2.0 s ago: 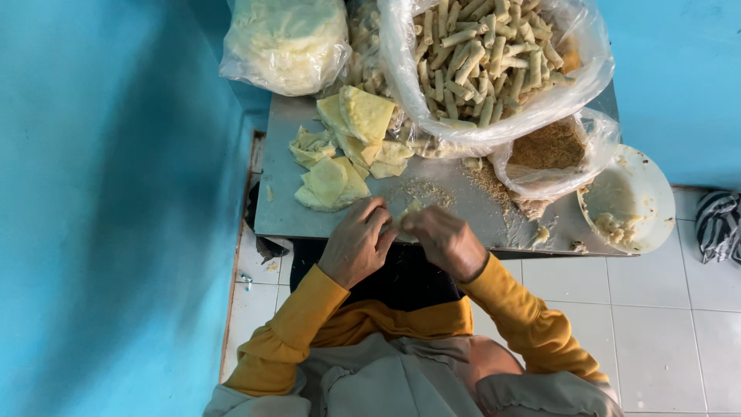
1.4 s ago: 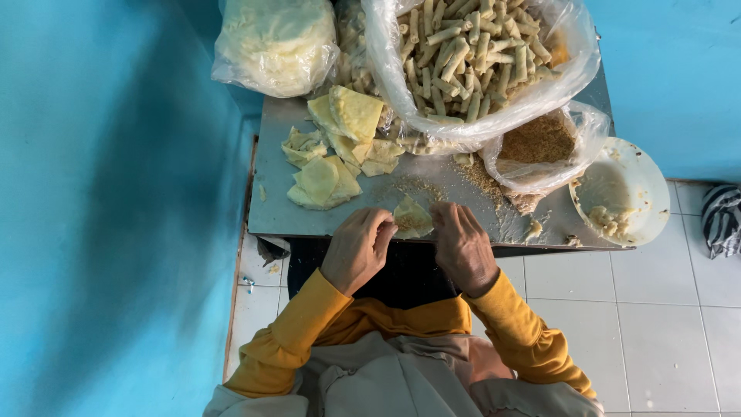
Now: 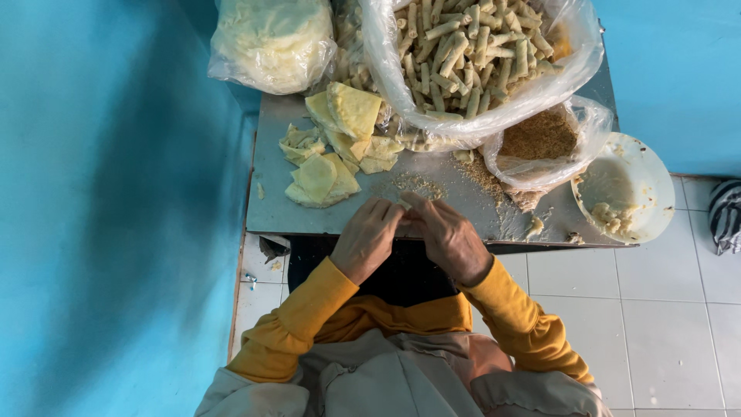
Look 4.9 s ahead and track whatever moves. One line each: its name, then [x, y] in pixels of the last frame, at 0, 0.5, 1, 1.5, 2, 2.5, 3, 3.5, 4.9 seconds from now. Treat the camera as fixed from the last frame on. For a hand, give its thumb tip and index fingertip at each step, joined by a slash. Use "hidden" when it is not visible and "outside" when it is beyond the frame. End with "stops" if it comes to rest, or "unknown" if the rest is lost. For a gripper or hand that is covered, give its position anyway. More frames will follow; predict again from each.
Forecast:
small torn wrapper scrap: hidden hidden hidden hidden hidden hidden [314, 168] [378, 198] [372, 160]
left hand: [388, 226]/[398, 214] [394, 227]/[399, 211] [394, 231]/[398, 217] [397, 230]/[400, 217] [395, 220]/[394, 190] [304, 179]/[307, 151] [294, 181]/[297, 157] [373, 193]/[366, 174] [288, 158]/[288, 141]
right hand: [412, 221]/[406, 190] [417, 218]/[409, 191] [415, 221]/[411, 194] [420, 221]/[413, 189] [433, 233]/[413, 189] [454, 141]/[437, 117] [337, 177]/[319, 151] [392, 180]/[380, 148] [384, 170]/[378, 145]

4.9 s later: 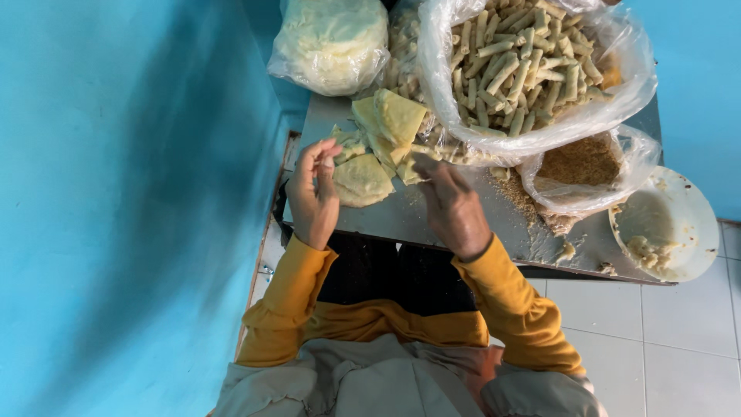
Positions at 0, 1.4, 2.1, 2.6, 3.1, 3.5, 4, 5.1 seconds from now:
thin yellow pastry wrapper: [361, 178] [399, 188] [400, 197] [412, 202] [449, 201] [442, 225] [443, 225] [441, 230]
thin yellow pastry wrapper: hidden [395, 190] [396, 198] [396, 208] [370, 184] [353, 175] stops
left hand: [329, 157]/[332, 140] [394, 198]/[387, 180] [410, 212]/[393, 193] [396, 201]/[394, 195] [369, 183]/[368, 162] [416, 251]/[415, 234] [414, 249]/[421, 236] [413, 249]/[428, 239]
right hand: [419, 178]/[417, 153] [409, 196]/[419, 165] [416, 206]/[422, 181] [424, 210]/[430, 181] [459, 209]/[462, 201] [522, 245]/[522, 229] [578, 297]/[564, 259] [466, 232]/[440, 205]

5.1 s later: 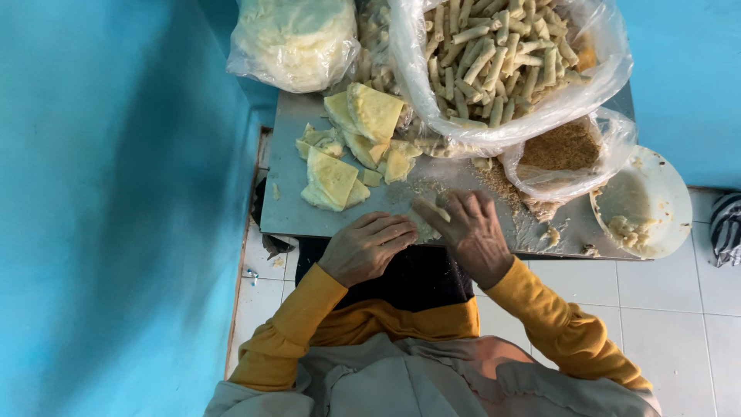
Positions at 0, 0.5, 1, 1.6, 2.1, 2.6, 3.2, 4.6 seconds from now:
small torn wrapper scrap: [397, 163] [389, 168] [412, 205] [409, 210] [413, 203] [419, 206] [399, 209] [422, 216]
left hand: [399, 247]/[414, 235] [403, 248]/[409, 236] [413, 214]/[400, 179] [412, 206]/[406, 189] [411, 208]/[400, 184] [406, 210]/[397, 185] [391, 200]/[397, 193] [409, 234]/[401, 225]
right hand: [451, 225]/[423, 199] [402, 168]/[388, 160] [424, 188]/[418, 153] [417, 200]/[414, 156] [415, 202]/[413, 160] [409, 204]/[408, 168] [457, 165]/[467, 142] [418, 219]/[419, 184]

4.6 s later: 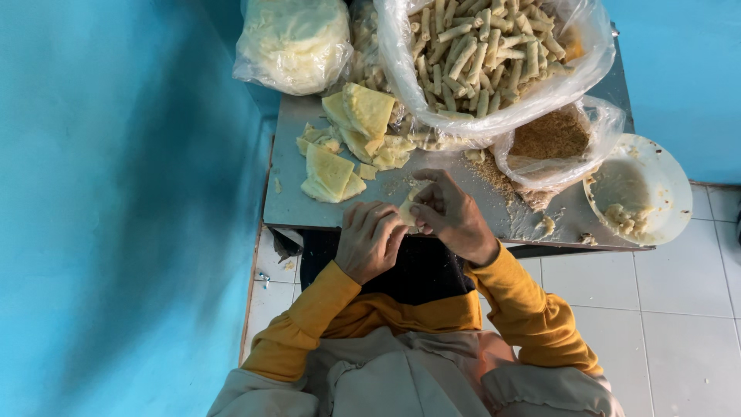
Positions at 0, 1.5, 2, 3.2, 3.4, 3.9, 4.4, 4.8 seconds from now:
left hand: [406, 226]/[398, 217] [401, 235]/[397, 223] [399, 231]/[394, 227] [413, 241]/[415, 221] [415, 240]/[420, 222] [416, 237]/[415, 225] [410, 220]/[412, 213] [416, 226]/[414, 214]
right hand: [414, 211]/[414, 178] [512, 144]/[518, 135] [429, 207]/[433, 198] [450, 215]/[435, 189] [446, 216]/[432, 193] [435, 216]/[430, 199] [428, 220]/[415, 191] [429, 217]/[411, 187]

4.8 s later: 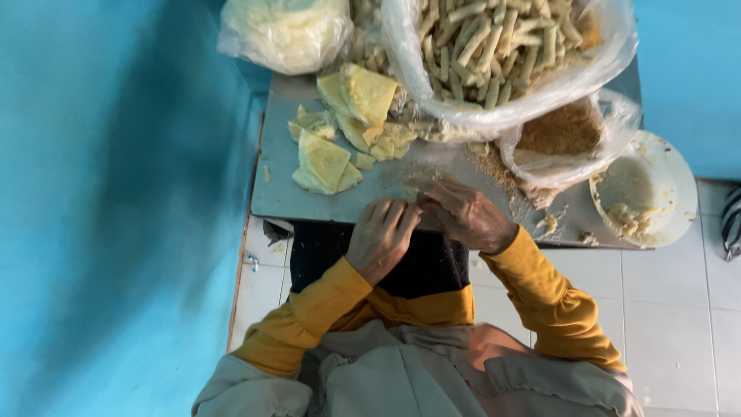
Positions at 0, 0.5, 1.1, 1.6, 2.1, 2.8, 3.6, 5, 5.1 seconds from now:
thin yellow pastry wrapper: [417, 204] [414, 202] [411, 202] [414, 194] [414, 190] [479, 86] [503, 92] stops
thin yellow pastry wrapper: [324, 159] [324, 159] [324, 159] [324, 159] [324, 159] [324, 159] [338, 150] [405, 204] [405, 205]
left hand: [413, 219]/[412, 207] [408, 201]/[408, 199] [404, 202]/[400, 199] [397, 211]/[403, 197] [429, 222]/[400, 175] [301, 161]/[305, 138] [314, 173]/[314, 151] [383, 233]/[385, 212] [382, 233]/[388, 209]
right hand: [427, 210]/[410, 179] [425, 198]/[410, 160] [423, 195]/[419, 167] [427, 199]/[419, 175] [425, 217]/[421, 173] [502, 76]/[491, 33] [367, 154]/[361, 128] [558, 253]/[543, 218] [558, 253]/[540, 222]

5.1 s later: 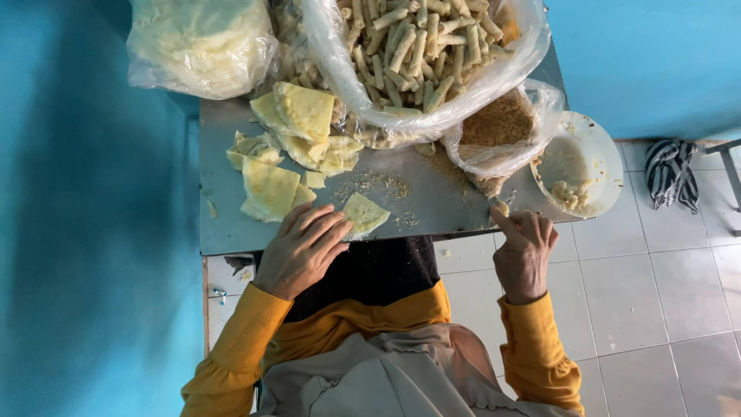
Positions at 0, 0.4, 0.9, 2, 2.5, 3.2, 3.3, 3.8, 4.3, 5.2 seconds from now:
left hand: [346, 247]/[348, 222] [344, 243]/[351, 231] [345, 242]/[352, 230] [344, 245]/[345, 232] [340, 229]/[327, 225] [341, 227]/[329, 230] [341, 228]/[330, 230] [357, 235]/[359, 222] [355, 232]/[358, 223] [345, 228]/[350, 210]
right hand: [515, 235]/[494, 209] [416, 214]/[381, 197] [392, 203]/[359, 182] [454, 126]/[461, 125] [465, 138]/[472, 122] [395, 210]/[391, 200] [394, 203]/[388, 192] [392, 207]/[380, 187] [384, 215]/[365, 188] [375, 202]/[356, 183]

